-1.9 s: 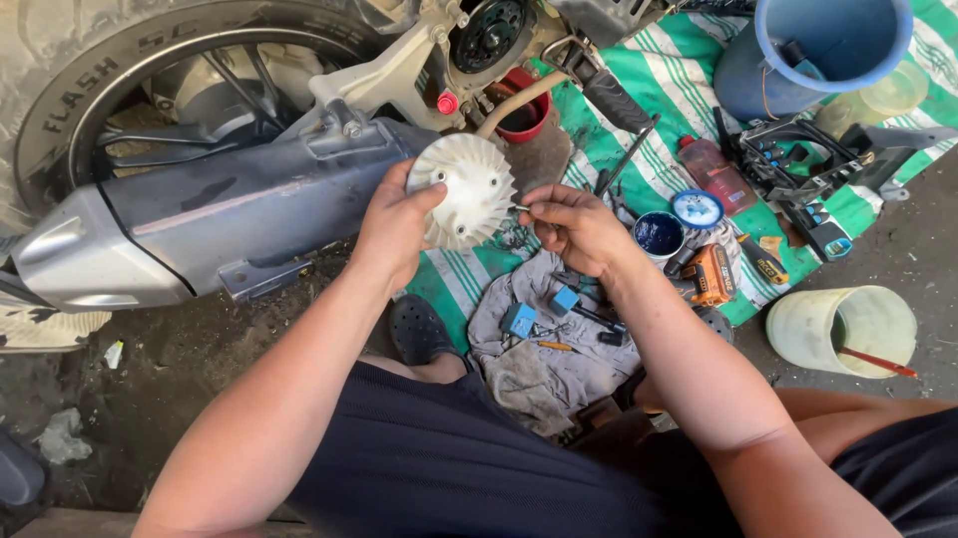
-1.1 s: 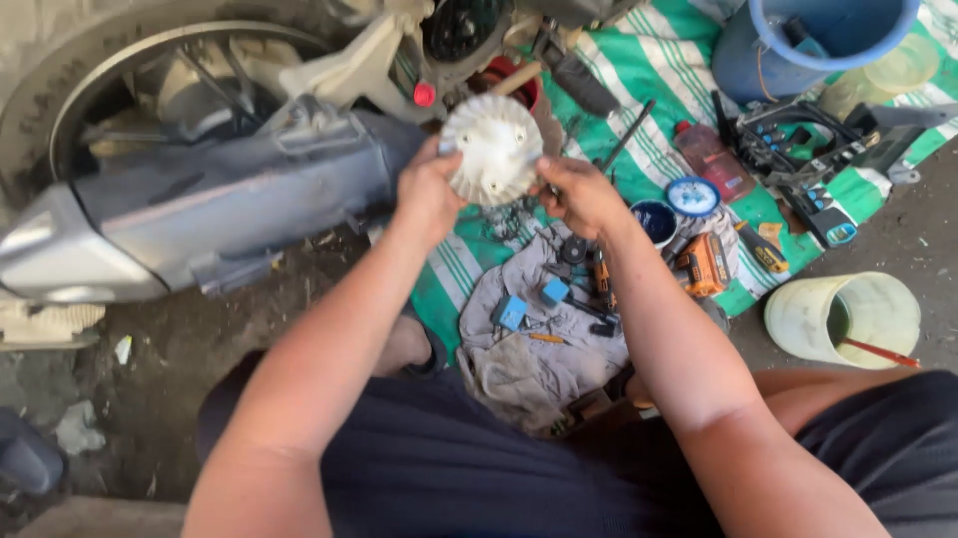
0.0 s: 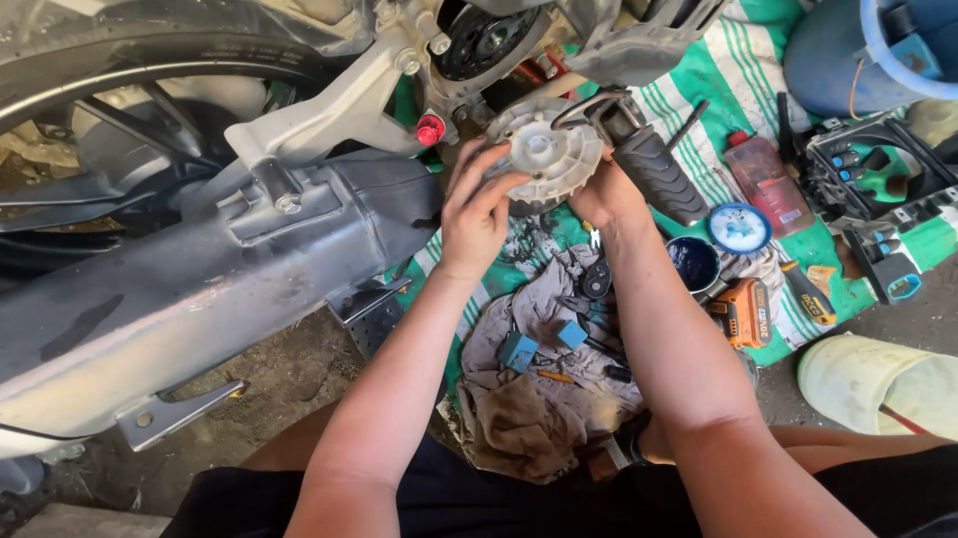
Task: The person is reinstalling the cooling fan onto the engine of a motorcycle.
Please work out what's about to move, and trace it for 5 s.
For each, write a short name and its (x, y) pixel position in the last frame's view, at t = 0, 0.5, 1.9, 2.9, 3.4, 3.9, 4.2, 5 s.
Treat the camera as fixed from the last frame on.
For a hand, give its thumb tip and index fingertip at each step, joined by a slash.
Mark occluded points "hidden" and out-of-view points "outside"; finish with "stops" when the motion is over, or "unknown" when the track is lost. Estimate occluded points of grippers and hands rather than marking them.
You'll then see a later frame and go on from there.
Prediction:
white plastic cooling fan: (542, 149) (548, 158) (518, 154) (553, 175) (514, 107) (506, 56) (527, 60) (531, 68)
small metal bolt: hidden hidden (552, 154) (568, 147) (575, 145) hidden hidden hidden
left hand: (501, 175)/(533, 172) (502, 185)/(532, 173) (550, 184)/(518, 148) (592, 222)/(555, 189) (494, 154)/(488, 126) (486, 108)/(473, 80) (497, 114)/(478, 85) (502, 107)/(482, 96)
right hand: (584, 135)/(573, 132) (591, 126)/(573, 120) (559, 136)/(537, 132) (564, 153)/(534, 148) (579, 122)/(568, 121) (548, 71)/(555, 51) (556, 71)/(559, 54) (559, 68)/(558, 60)

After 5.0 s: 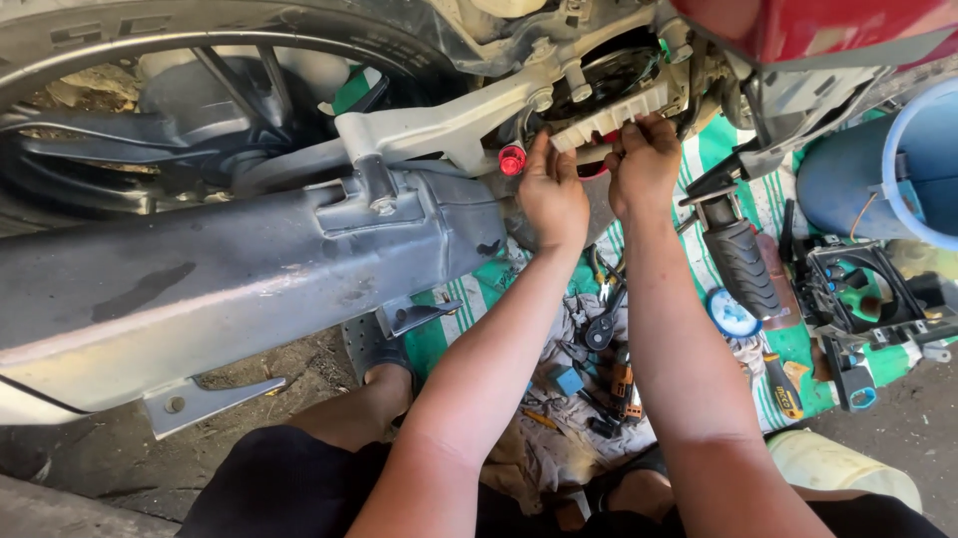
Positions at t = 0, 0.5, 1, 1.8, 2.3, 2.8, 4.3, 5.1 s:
white plastic cooling fan: (608, 117) (596, 109) (601, 108) (597, 104) (593, 108) (601, 126) (607, 101) (606, 89)
small metal bolt: hidden hidden hidden hidden hidden (635, 141) (624, 122) (635, 91)
left hand: (570, 145)/(551, 128) (570, 136)/(553, 122) (599, 106)/(547, 114) (578, 124)/(574, 129) (590, 136)/(570, 123) (618, 147)/(554, 117) (567, 110)/(595, 109) (563, 101)/(584, 99)
right hand: (633, 124)/(635, 117) (628, 127)/(623, 111) (628, 134)/(621, 120) (631, 140)/(628, 111) (631, 144)/(630, 112) (636, 143)/(635, 117) (644, 132)/(639, 116) (643, 108)/(647, 94)

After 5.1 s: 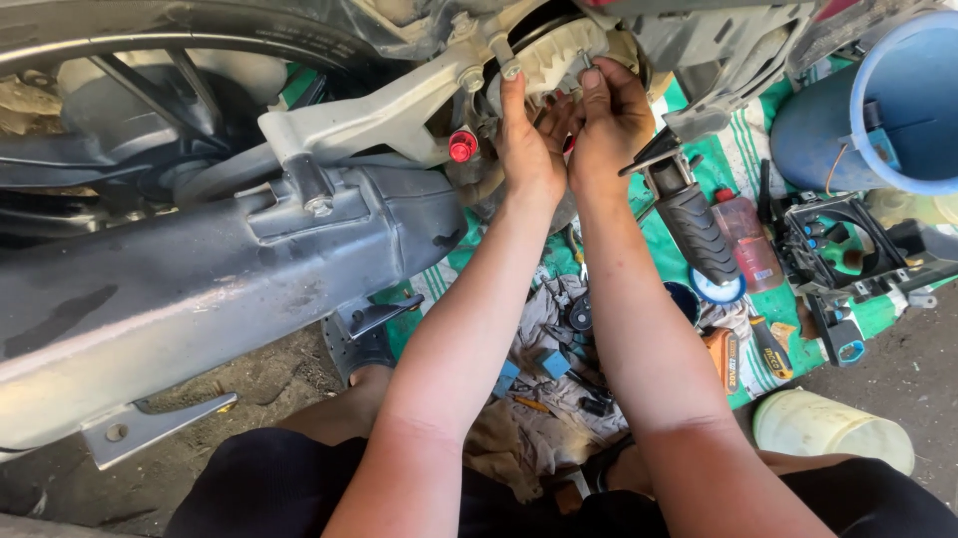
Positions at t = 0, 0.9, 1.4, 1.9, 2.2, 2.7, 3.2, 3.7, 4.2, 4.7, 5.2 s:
white plastic cooling fan: (554, 63) (557, 57) (560, 56) (554, 61) (557, 59) (557, 56) (557, 56) (560, 56) (557, 58) (562, 89) (560, 71)
left hand: (510, 80)/(535, 75) (514, 78)/(536, 89) (522, 73)/(545, 80) (522, 72)/(549, 75) (525, 70)/(551, 79) (524, 69)/(550, 76) (525, 69)/(548, 78) (534, 66)/(549, 67) (532, 62)/(553, 74) (558, 106)/(538, 100) (542, 91)/(552, 86)
right hand: (594, 79)/(597, 63) (590, 60)/(592, 64) (594, 60)/(582, 68) (603, 54)/(582, 67) (609, 50)/(584, 66) (609, 49)/(586, 71) (607, 54)/(585, 68) (606, 54)/(590, 64) (608, 48)/(585, 65) (609, 84)/(603, 94) (608, 57)/(587, 73)

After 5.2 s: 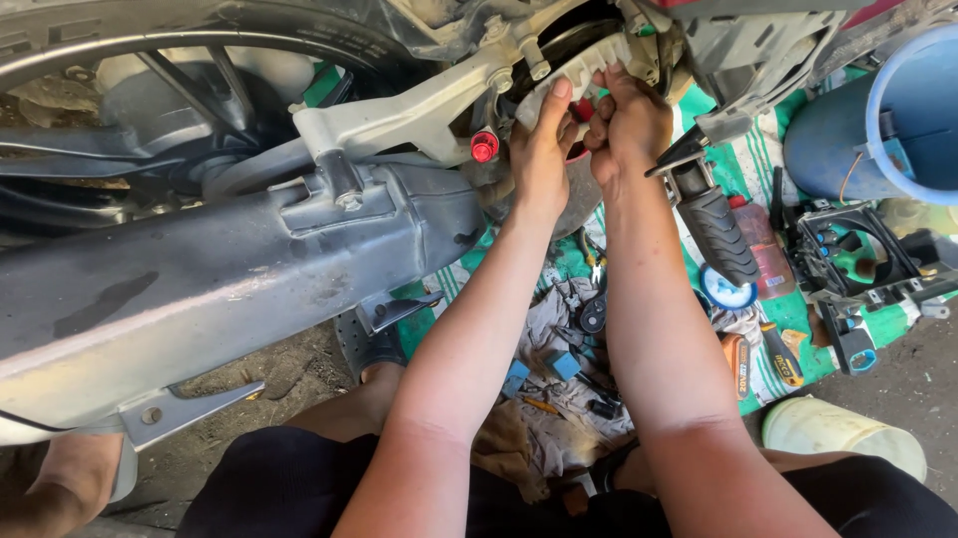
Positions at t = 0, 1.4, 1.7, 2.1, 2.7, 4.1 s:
left hand: (557, 94)/(566, 90) (542, 68)/(567, 82) stops

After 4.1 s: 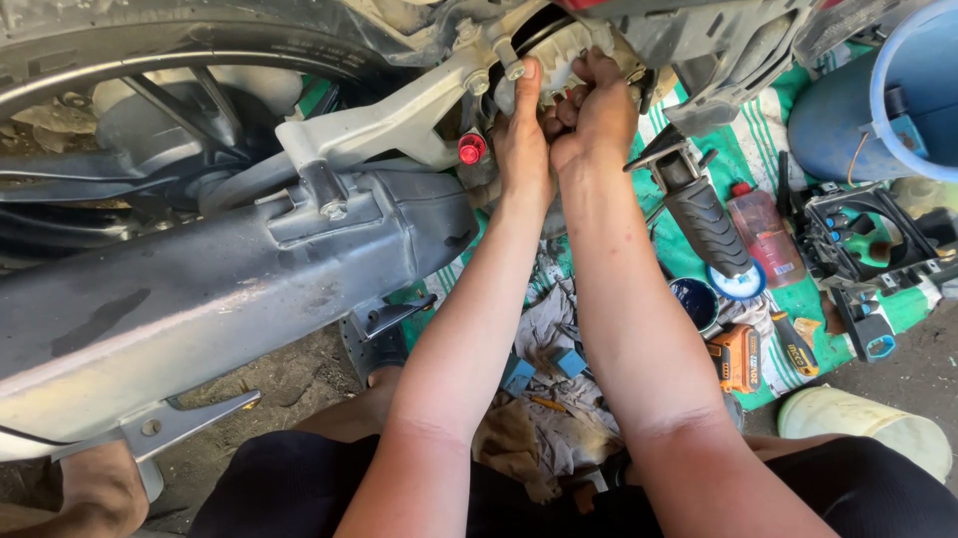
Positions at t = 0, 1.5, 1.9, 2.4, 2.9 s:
right hand: (605, 53)/(584, 66) (577, 103)/(573, 94) (571, 95)/(568, 93) stops

